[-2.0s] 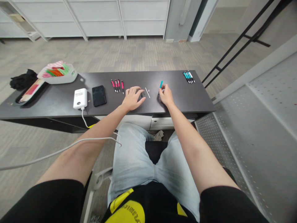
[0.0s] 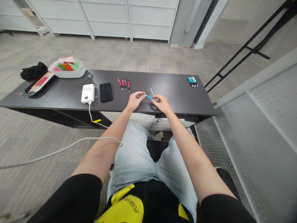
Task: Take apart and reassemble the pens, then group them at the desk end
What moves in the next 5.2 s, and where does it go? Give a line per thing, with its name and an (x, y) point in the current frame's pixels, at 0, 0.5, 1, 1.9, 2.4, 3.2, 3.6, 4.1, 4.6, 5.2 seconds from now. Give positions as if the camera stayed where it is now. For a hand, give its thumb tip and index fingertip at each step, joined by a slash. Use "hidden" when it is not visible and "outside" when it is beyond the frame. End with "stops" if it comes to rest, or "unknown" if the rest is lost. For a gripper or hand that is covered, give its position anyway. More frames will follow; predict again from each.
teal pen barrel: (150, 98) (162, 90) (159, 90) (159, 90) (159, 90) (158, 91) (154, 93) stops
white pen refill: (152, 92) (152, 92) (153, 93) (155, 101) (154, 107) (149, 91) (151, 77) (150, 82) (151, 87) (151, 87)
left hand: (146, 96)/(146, 93) (154, 107)/(156, 100) (155, 109)/(158, 103) (157, 105)/(153, 103) (148, 106)/(150, 103) (148, 99)/(147, 97) (152, 83)/(151, 83) (157, 88)/(153, 90) (156, 85)/(151, 87) (153, 87)/(151, 89)
right hand: (151, 101)/(151, 100) (158, 91)/(160, 93) (157, 93)/(160, 94) (156, 93)/(160, 94) (157, 94)/(159, 94) (156, 95)/(157, 95) (154, 97)/(154, 97) stops

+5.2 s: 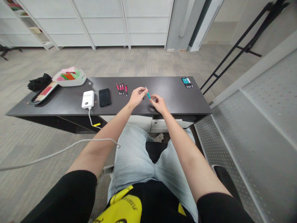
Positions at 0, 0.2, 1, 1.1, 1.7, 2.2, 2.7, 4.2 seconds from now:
teal pen barrel: (149, 96) (149, 96) (149, 97) (149, 96) (146, 102) stops
white pen refill: (147, 90) (147, 90) (147, 89) (146, 90) (149, 98) stops
left hand: (148, 90)/(146, 91) (149, 89)/(146, 91) (151, 91)/(147, 93) (152, 94)/(148, 94) (150, 104)/(147, 103) stops

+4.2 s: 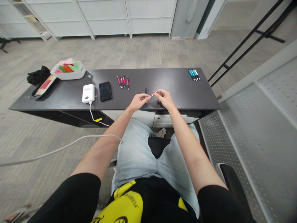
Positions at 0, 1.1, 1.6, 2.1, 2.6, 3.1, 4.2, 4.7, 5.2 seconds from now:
teal pen barrel: (150, 97) (144, 95) (144, 96) (148, 97) (148, 97) (148, 97) (148, 97) (145, 95) (140, 93)
white pen refill: (153, 94) (144, 86) (146, 88) (152, 92) (152, 92) (152, 92) (151, 93) (145, 86) (138, 84)
left hand: (154, 98)/(150, 98) (149, 89)/(143, 92) (150, 91)/(145, 94) (153, 97)/(148, 98) (154, 97)/(149, 98) (154, 97)/(149, 98) (154, 97)/(149, 98) (149, 89)/(144, 92) (141, 86)/(138, 89)
right hand: (150, 92)/(152, 93) (149, 91)/(148, 89) (152, 89)/(151, 90) (157, 84)/(159, 87) (155, 85)/(157, 87) (152, 88)/(156, 87) (151, 88)/(156, 87) (150, 91)/(151, 88) (143, 91)/(144, 88)

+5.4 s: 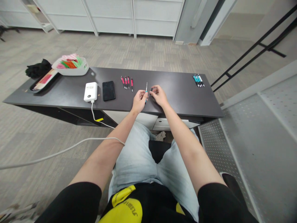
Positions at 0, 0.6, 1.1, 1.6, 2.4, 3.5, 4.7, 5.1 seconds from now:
teal pen barrel: (146, 97) (152, 99) stops
white pen refill: (147, 87) (156, 94) (156, 94) (155, 96) hidden hidden hidden hidden
black pen grip section: (152, 90) (163, 89) (162, 90) (159, 92) (157, 95) stops
left hand: (149, 91)/(145, 93) (154, 99)/(152, 99) (154, 99)/(152, 99) (155, 99)/(152, 99) (156, 99)/(152, 99) (153, 99)/(152, 99) (153, 97)/(152, 100) (153, 96)/(152, 101)
right hand: (150, 92)/(151, 89) (163, 85)/(165, 86) (163, 84)/(164, 86) (159, 87)/(161, 88) (153, 92)/(159, 94) (154, 90)/(161, 98) (155, 89)/(161, 98) (153, 90)/(158, 96)

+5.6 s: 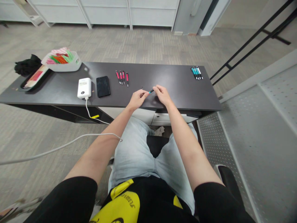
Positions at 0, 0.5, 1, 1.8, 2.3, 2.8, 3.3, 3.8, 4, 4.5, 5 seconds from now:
teal pen barrel: (148, 94) (148, 93) (149, 92) (148, 92) (149, 96) (148, 96) (148, 96) (147, 94) (147, 95) (139, 88) (139, 89)
black pen grip section: (152, 90) (154, 90) (155, 90) (155, 90) (156, 95) (156, 94) (156, 95) (154, 90) (155, 91) (140, 80) (142, 81)
left hand: (150, 92)/(149, 96) (150, 93)/(149, 96) (151, 92)/(149, 95) (148, 93)/(149, 94) (149, 96)/(150, 98) (149, 96)/(150, 97) (150, 97)/(151, 97) (149, 94)/(149, 94) (150, 95)/(150, 95) (139, 83)/(140, 87) (141, 84)/(140, 88)
right hand: (149, 85)/(156, 93) (148, 88)/(154, 92) (147, 86)/(153, 90) (149, 90)/(152, 89) (150, 95)/(153, 98) (151, 94)/(154, 97) (151, 94)/(155, 98) (152, 89)/(156, 89) (151, 93)/(154, 92) (150, 91)/(151, 89) (147, 86)/(147, 87)

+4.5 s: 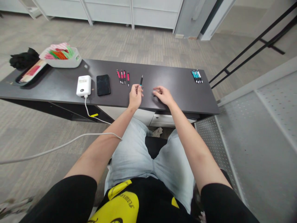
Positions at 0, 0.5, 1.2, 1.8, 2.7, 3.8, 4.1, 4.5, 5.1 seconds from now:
teal pen barrel: (140, 89) (139, 89) (146, 95) (146, 95) (150, 95) (150, 94) (149, 94) (149, 92) (162, 93)
black pen grip section: (142, 81) (143, 82) (155, 92) (155, 93) (158, 93) (157, 91) (156, 92) (156, 89) (169, 84)
small silver pen tip: hidden (147, 86) (159, 92) (159, 92) (162, 92) (161, 90) (161, 91) (161, 87) (172, 79)
left hand: (140, 84)/(141, 88) (142, 85)/(140, 88) (151, 96)/(150, 94) (151, 97)/(150, 95) (150, 95)/(150, 97) (149, 93)/(149, 95) (149, 94)/(149, 96) (151, 92)/(149, 93) (152, 96)/(151, 95)
right hand: (150, 92)/(151, 90) (147, 86)/(148, 88) (156, 91)/(159, 91) (156, 87)/(159, 95) (159, 85)/(164, 95) (158, 86)/(162, 94) (157, 88)/(162, 95) (159, 85)/(161, 93) (161, 84)/(165, 89)

